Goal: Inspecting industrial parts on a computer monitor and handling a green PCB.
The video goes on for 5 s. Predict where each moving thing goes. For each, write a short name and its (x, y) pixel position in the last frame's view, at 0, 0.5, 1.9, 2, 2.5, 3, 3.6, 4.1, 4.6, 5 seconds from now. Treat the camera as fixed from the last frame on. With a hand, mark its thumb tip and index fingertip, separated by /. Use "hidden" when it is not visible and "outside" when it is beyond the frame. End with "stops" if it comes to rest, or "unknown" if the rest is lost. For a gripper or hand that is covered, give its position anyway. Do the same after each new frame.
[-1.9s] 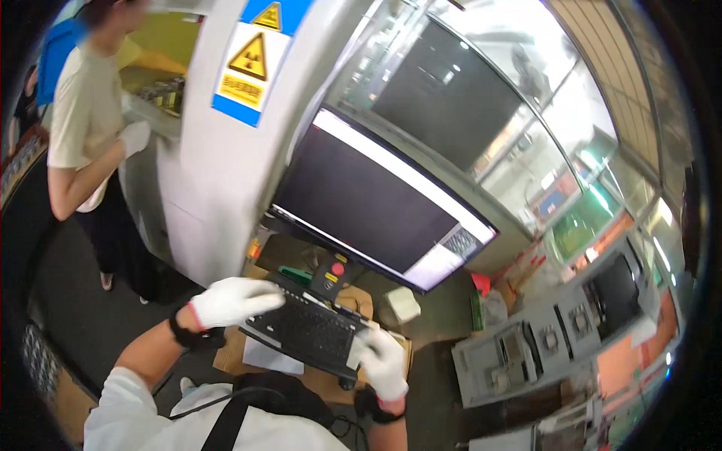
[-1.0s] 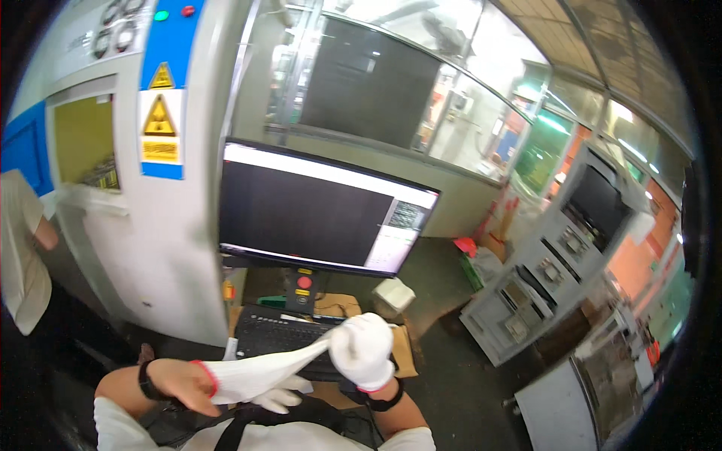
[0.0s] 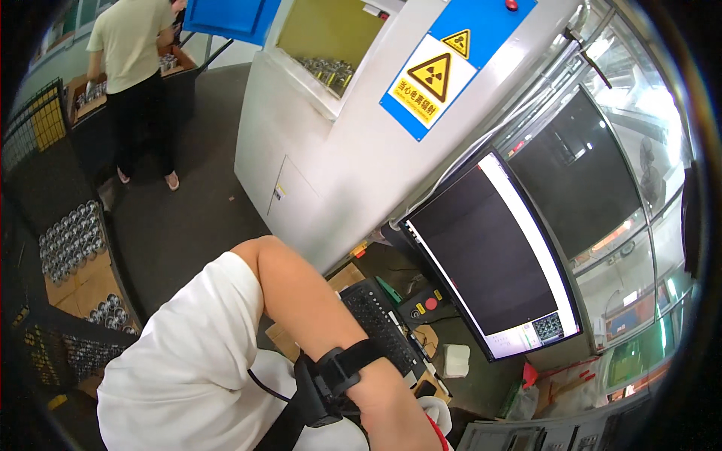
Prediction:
blue plastic stool: hidden hidden hidden hidden hidden hidden hidden hidden (244, 441) (275, 448)
left hand: outside outside outside outside outside outside (448, 339)/(459, 365) (384, 323)/(394, 320) (237, 235)/(235, 242) (240, 229)/(254, 254)

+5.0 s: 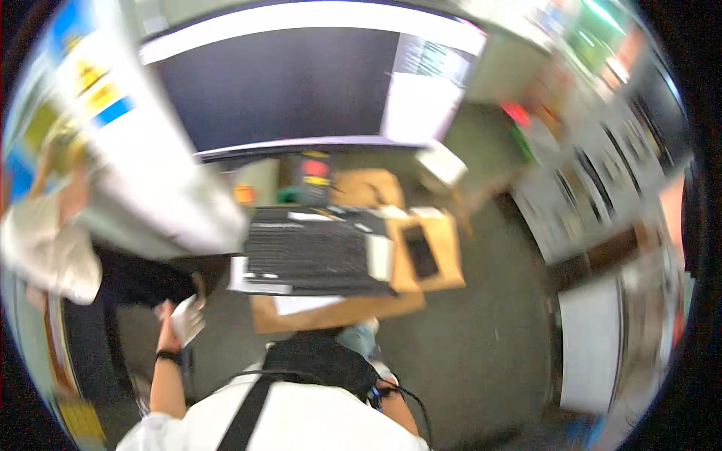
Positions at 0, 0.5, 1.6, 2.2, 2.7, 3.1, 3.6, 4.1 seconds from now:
left hand: (156, 305)/(185, 302) (138, 331)/(183, 294) (225, 383)/(240, 351) (255, 381)/(278, 350) (288, 361)/(291, 323) (302, 376)/(288, 330) (328, 373)/(312, 333) (312, 336)/(295, 311)
right hand: (356, 359)/(361, 364) (348, 317)/(355, 319) (399, 352)/(399, 347) (400, 350)/(399, 350) (318, 375)/(318, 362) (320, 352)/(317, 337) (314, 373)/(312, 360) (312, 386)/(310, 383)

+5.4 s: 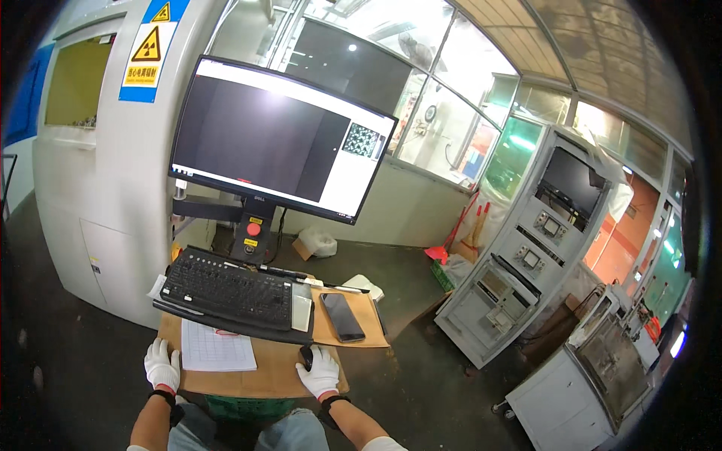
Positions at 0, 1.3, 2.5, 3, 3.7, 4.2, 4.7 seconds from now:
left hand: (175, 356)/(163, 342) (180, 358)/(165, 342) (182, 359)/(168, 345) (183, 359)/(169, 345) (155, 356)/(153, 345) (197, 409)/(123, 279) (256, 399)/(257, 338)

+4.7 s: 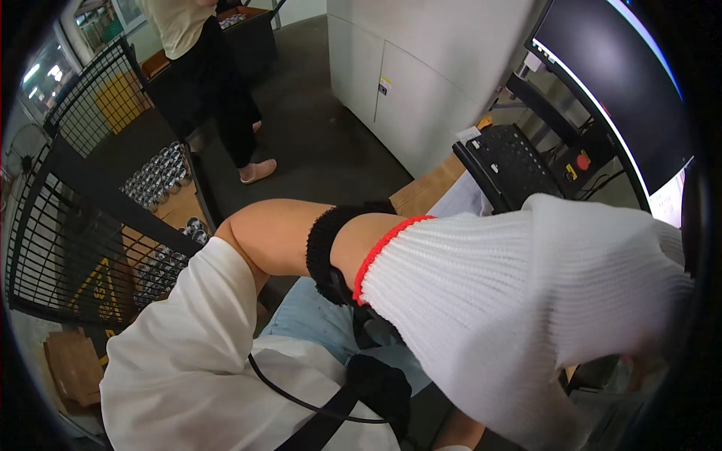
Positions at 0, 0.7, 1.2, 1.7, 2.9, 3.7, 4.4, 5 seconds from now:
right hand: (510, 315)/(533, 315) (546, 295)/(562, 291) unknown

